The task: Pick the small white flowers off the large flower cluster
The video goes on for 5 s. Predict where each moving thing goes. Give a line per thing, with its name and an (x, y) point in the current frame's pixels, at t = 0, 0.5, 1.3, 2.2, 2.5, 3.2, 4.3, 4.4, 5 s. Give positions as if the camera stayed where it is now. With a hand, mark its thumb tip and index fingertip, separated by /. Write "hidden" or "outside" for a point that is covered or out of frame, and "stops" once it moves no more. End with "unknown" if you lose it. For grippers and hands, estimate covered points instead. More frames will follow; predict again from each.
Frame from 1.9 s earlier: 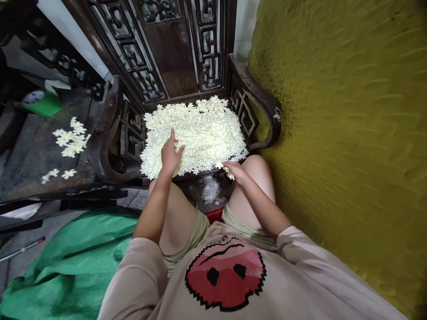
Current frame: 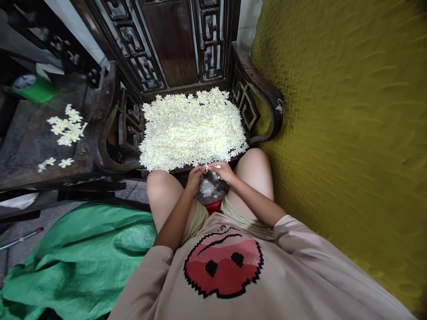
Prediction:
small sprig of white flowers: (213, 167) (214, 168) (213, 167) (209, 169) (223, 162) (210, 173) stops
left hand: (206, 166)/(206, 170) (206, 167)/(205, 171) (204, 166)/(205, 170) (200, 168)/(200, 173) (174, 169)/(177, 170) (201, 168)/(202, 169) (203, 166)/(204, 166) stops
right hand: (207, 167)/(207, 167) (207, 168)/(206, 167) (207, 167)/(207, 167) (206, 167)/(203, 170) (218, 160)/(215, 163) (205, 169)/(207, 173) (204, 167)/(205, 169) (205, 167)/(206, 169) (205, 163)/(206, 169)

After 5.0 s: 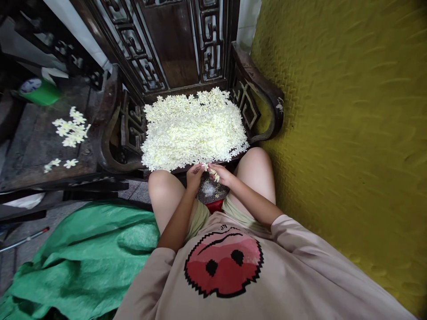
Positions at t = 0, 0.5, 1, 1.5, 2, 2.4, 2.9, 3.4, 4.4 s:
right hand: (206, 162)/(207, 168) (209, 165)/(210, 167) (206, 166)/(207, 167) (207, 167)/(210, 170) (206, 168)/(208, 171) (203, 170)/(204, 170) (207, 167)/(207, 169) stops

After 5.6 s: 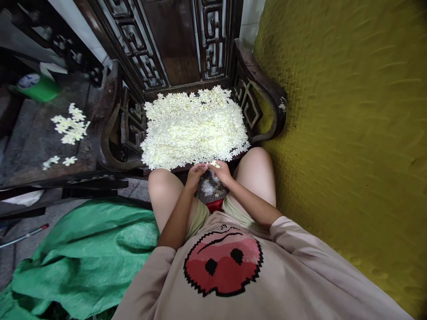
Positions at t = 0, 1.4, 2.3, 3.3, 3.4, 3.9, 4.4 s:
left hand: (208, 167)/(206, 166) (204, 162)/(204, 169) (206, 165)/(207, 168) (205, 164)/(204, 167) (203, 163)/(202, 166) (183, 118)/(175, 115) (207, 171)/(207, 171)
right hand: (207, 164)/(209, 167) (205, 165)/(206, 167) (205, 166)/(210, 172) (208, 166)/(211, 169) (207, 165)/(210, 169) (209, 159)/(207, 166) (204, 171)/(211, 176)

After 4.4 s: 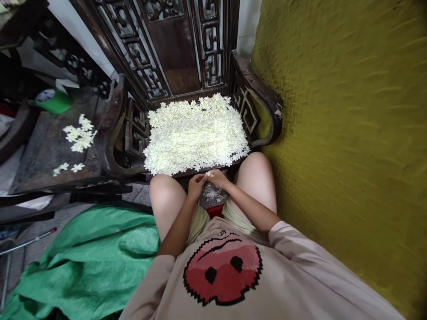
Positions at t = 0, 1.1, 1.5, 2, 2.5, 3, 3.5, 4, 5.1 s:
left hand: (206, 176)/(206, 177) (204, 172)/(205, 176) (202, 171)/(203, 176) (202, 171)/(204, 176) (202, 171)/(204, 176) (203, 171)/(204, 175) (203, 172)/(203, 173) (204, 172)/(203, 173) (191, 169)/(191, 174)
right hand: (203, 177)/(210, 181) (205, 172)/(207, 173) (204, 173)/(205, 174) (204, 173)/(205, 175) (205, 173)/(205, 175) (205, 173)/(206, 175) (205, 173)/(206, 175) (205, 173)/(206, 175) (209, 168)/(209, 171)

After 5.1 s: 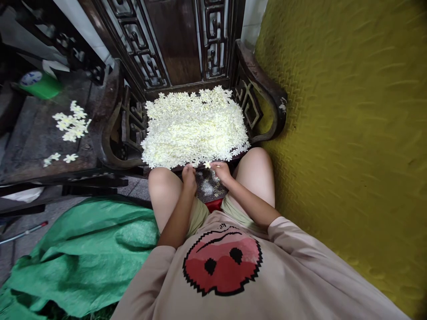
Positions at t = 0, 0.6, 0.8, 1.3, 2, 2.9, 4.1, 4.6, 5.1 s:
left hand: (191, 163)/(191, 168) (183, 131)/(183, 131) (207, 165)/(205, 162) (204, 166)/(202, 161) (205, 166)/(205, 166) (205, 164)/(203, 164) (204, 163)/(202, 166) (205, 163)/(204, 168) (186, 156)/(184, 159)

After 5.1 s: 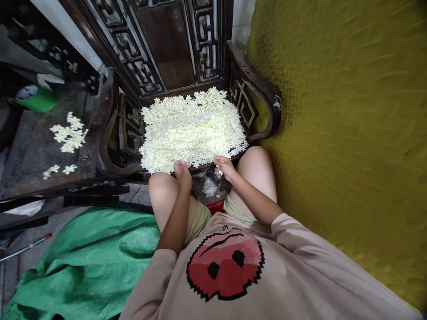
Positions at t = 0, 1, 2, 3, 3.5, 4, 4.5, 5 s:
small sprig of white flowers: (219, 169) (212, 172) (211, 169) stops
left hand: (184, 159)/(183, 163) (203, 166)/(202, 163) stops
right hand: (211, 159)/(212, 159) (205, 167)/(204, 166) (204, 168)/(204, 168) (204, 168)/(204, 167) (204, 167)/(204, 167) (204, 167)/(204, 167) (204, 167)/(204, 166) (207, 163)/(208, 165)

